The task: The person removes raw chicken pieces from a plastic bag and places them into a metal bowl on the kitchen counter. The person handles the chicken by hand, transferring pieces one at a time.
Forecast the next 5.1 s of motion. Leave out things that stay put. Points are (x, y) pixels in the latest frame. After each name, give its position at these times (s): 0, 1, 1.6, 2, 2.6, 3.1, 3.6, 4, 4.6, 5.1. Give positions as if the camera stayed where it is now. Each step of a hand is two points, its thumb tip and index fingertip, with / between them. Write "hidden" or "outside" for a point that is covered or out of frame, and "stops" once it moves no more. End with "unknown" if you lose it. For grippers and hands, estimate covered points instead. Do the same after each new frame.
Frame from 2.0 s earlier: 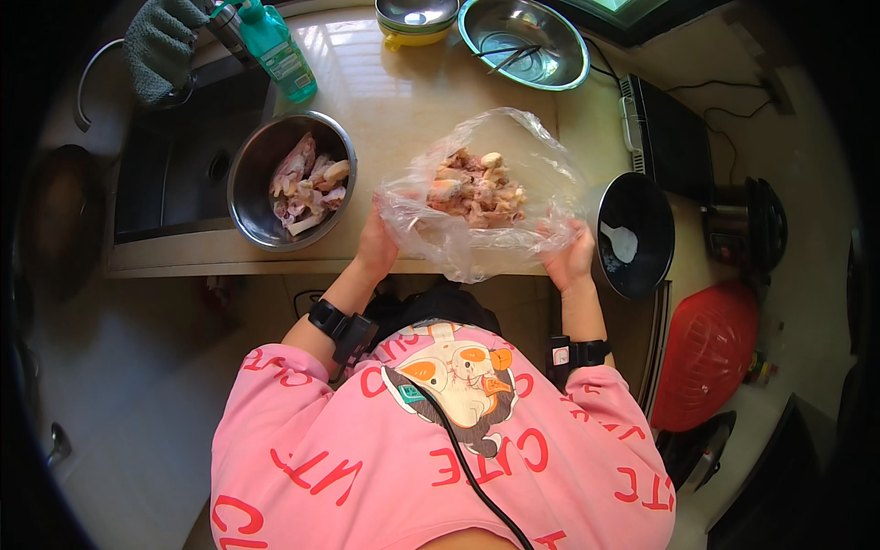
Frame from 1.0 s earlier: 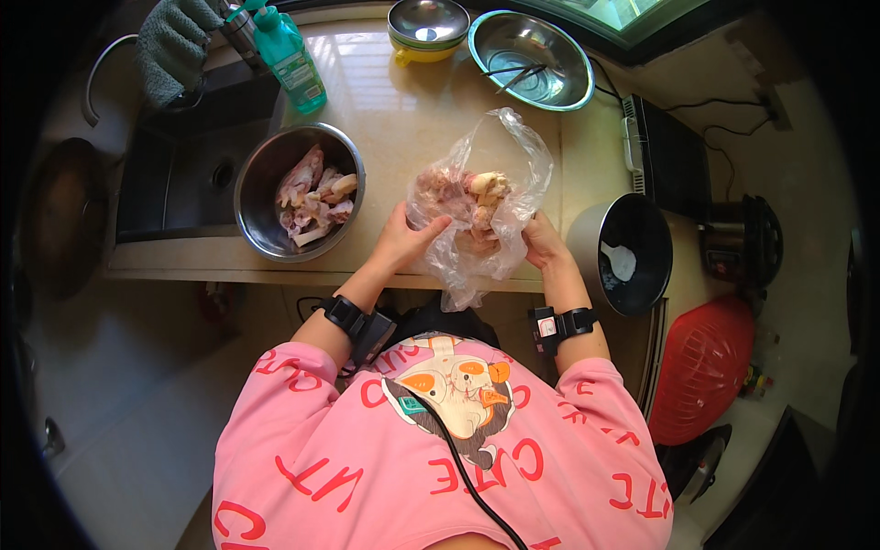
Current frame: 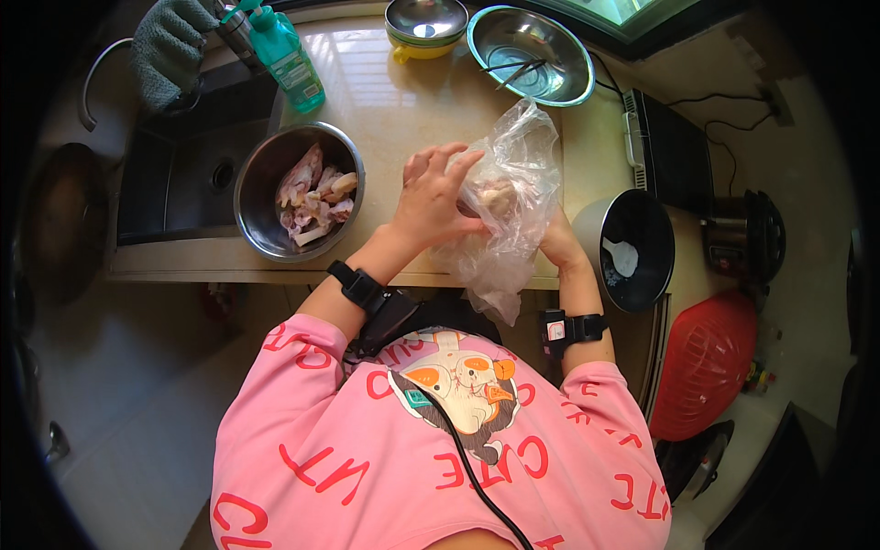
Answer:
clear plastic bag of raw chicken pieces: (500, 206) (487, 201) (477, 195) (462, 177) (484, 168) (496, 193) (471, 220) (472, 213) (501, 199) (509, 190)
left hand: (482, 207)/(474, 165) (475, 185)/(453, 177) (457, 174)/(446, 181) (443, 169)/(445, 167) (441, 181)/(444, 177) (445, 195)/(436, 179) (470, 211)/(464, 184) (469, 199)/(456, 167) (462, 200)/(459, 179) (488, 206)/(468, 170)
right hand: (505, 222)/(511, 179) (490, 212)/(515, 201) (483, 210)/(479, 197) (563, 218)/(510, 201) (529, 197)/(511, 187) (613, 204)/(553, 185) (502, 197)/(499, 175) (497, 208)/(498, 184) (551, 182)/(502, 167) (554, 167)/(520, 159)

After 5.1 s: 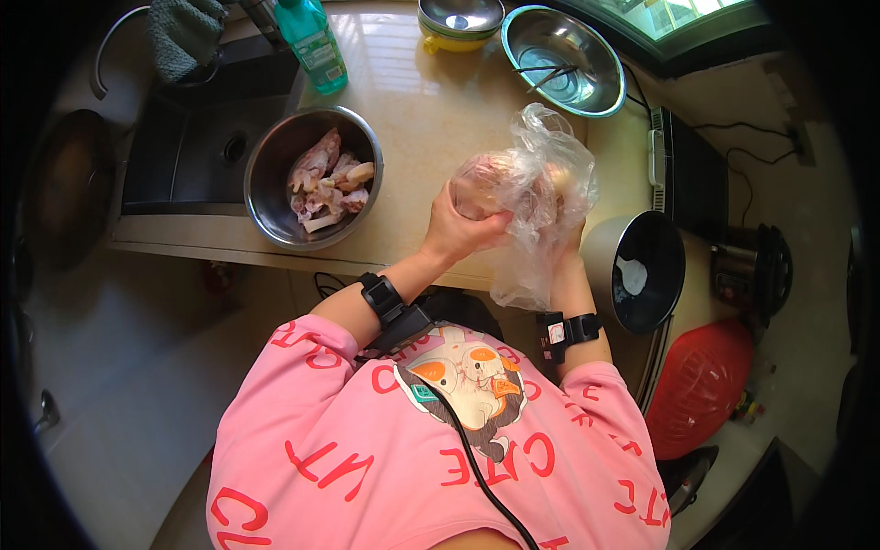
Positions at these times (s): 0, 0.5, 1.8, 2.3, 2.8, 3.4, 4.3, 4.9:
clear plastic bag of raw chicken pieces: (529, 198) (517, 193) (532, 195) (525, 201) (517, 199) (515, 213) (504, 219) (500, 217)
left hand: (508, 213)/(491, 172) (484, 207)/(468, 164) (465, 178)/(446, 142) (431, 165)/(439, 170) (408, 149)/(478, 153) (525, 208)/(507, 183) (514, 199)/(512, 186) (508, 202)/(510, 186)
right hand: (578, 180)/(543, 166) (567, 180)/(533, 168) (599, 203)/(569, 183) (597, 204)/(568, 186) (592, 201)/(559, 184) (556, 193)/(534, 191) (529, 226)/(513, 216) (523, 220)/(513, 202)

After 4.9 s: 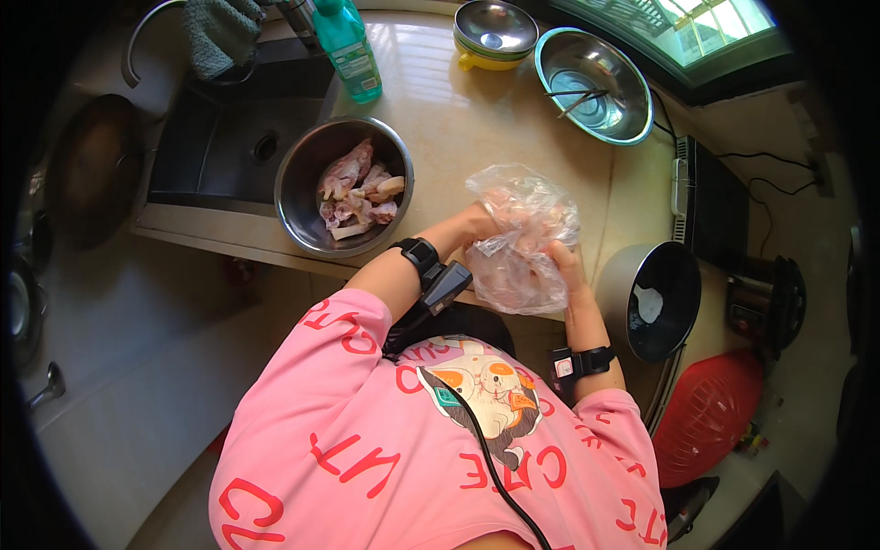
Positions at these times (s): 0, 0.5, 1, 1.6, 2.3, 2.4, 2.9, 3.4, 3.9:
clear plastic bag of raw chicken pieces: (524, 238) (520, 233) (530, 234) (526, 242) (526, 208) (522, 207) (523, 216) (545, 222) (537, 239)
right hand: (545, 243)/(537, 224) (546, 240)/(541, 216) (551, 239)/(545, 218) (543, 243)/(545, 231) (529, 202)/(572, 215) (524, 201)/(570, 209) (522, 224)/(553, 208) (599, 219)/(577, 207) (571, 204)/(559, 197)

